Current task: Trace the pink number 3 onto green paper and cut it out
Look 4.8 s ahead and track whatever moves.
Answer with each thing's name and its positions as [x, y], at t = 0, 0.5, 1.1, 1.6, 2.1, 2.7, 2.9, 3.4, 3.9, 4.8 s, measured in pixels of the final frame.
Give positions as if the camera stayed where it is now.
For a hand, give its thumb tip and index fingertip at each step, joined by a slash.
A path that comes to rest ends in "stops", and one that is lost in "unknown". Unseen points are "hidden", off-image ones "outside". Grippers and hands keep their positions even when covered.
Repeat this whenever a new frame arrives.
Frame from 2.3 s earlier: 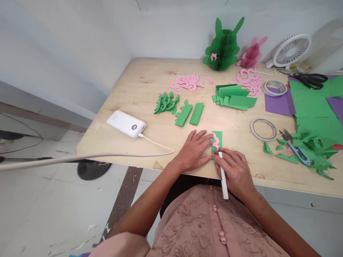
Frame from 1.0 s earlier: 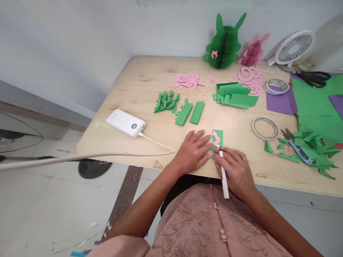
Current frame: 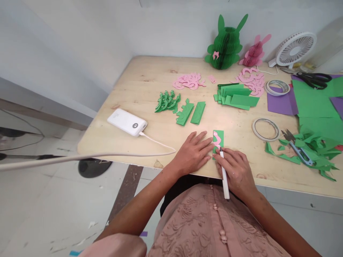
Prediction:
white pen: [225, 174] [225, 174] [224, 174] [224, 174] [224, 174] [224, 174] [224, 174] [224, 174] [230, 166] [227, 157]
right hand: [219, 164]/[211, 156] [219, 164]/[211, 155] [219, 164]/[212, 156] [219, 164]/[212, 156] [220, 164]/[213, 158] [219, 164]/[211, 155] [220, 164]/[211, 156] [220, 164]/[211, 156] [223, 157]/[219, 148] [222, 149]/[217, 140]

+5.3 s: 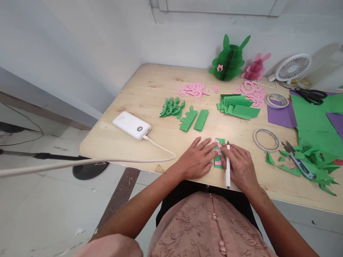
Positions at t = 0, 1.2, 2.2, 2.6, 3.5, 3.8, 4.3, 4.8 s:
white pen: [228, 166] [228, 186] [229, 186] [229, 187] [252, 158] [236, 149] [234, 153] [234, 154]
right hand: [223, 157]/[219, 148] [223, 174]/[217, 168] [223, 174]/[215, 166] [222, 175]/[214, 168] [234, 147]/[228, 141] [222, 142]/[218, 135] stops

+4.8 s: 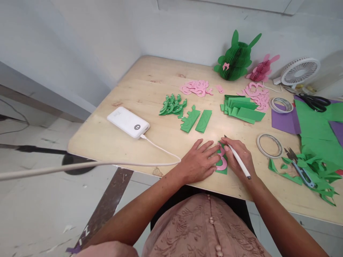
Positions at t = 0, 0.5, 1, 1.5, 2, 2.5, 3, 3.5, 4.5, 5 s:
white pen: [238, 160] [236, 161] [240, 159] [245, 158] [235, 162] [235, 162] [245, 157] [247, 150] [247, 146] [246, 147]
right hand: [225, 148]/[221, 140] [223, 149]/[218, 142] [225, 147]/[220, 140] [229, 146]/[224, 139] [223, 150]/[218, 141] [222, 150]/[218, 141] [229, 146]/[223, 140] [227, 145]/[227, 143] stops

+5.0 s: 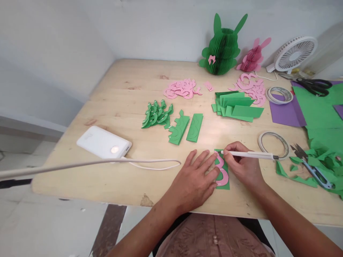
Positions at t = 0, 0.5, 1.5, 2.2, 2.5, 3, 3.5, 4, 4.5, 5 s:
white pen: [249, 154] [247, 155] [245, 156] [250, 157] [246, 170] [242, 183] [243, 184] [248, 149] stops
right hand: [225, 152]/[225, 155] [224, 152]/[224, 155] [222, 152]/[222, 155] [226, 150]/[224, 147] [226, 156]/[221, 150] [225, 163]/[218, 157] [225, 164]/[217, 158] [224, 148]/[224, 149] [222, 148]/[224, 151] [220, 148]/[222, 152]

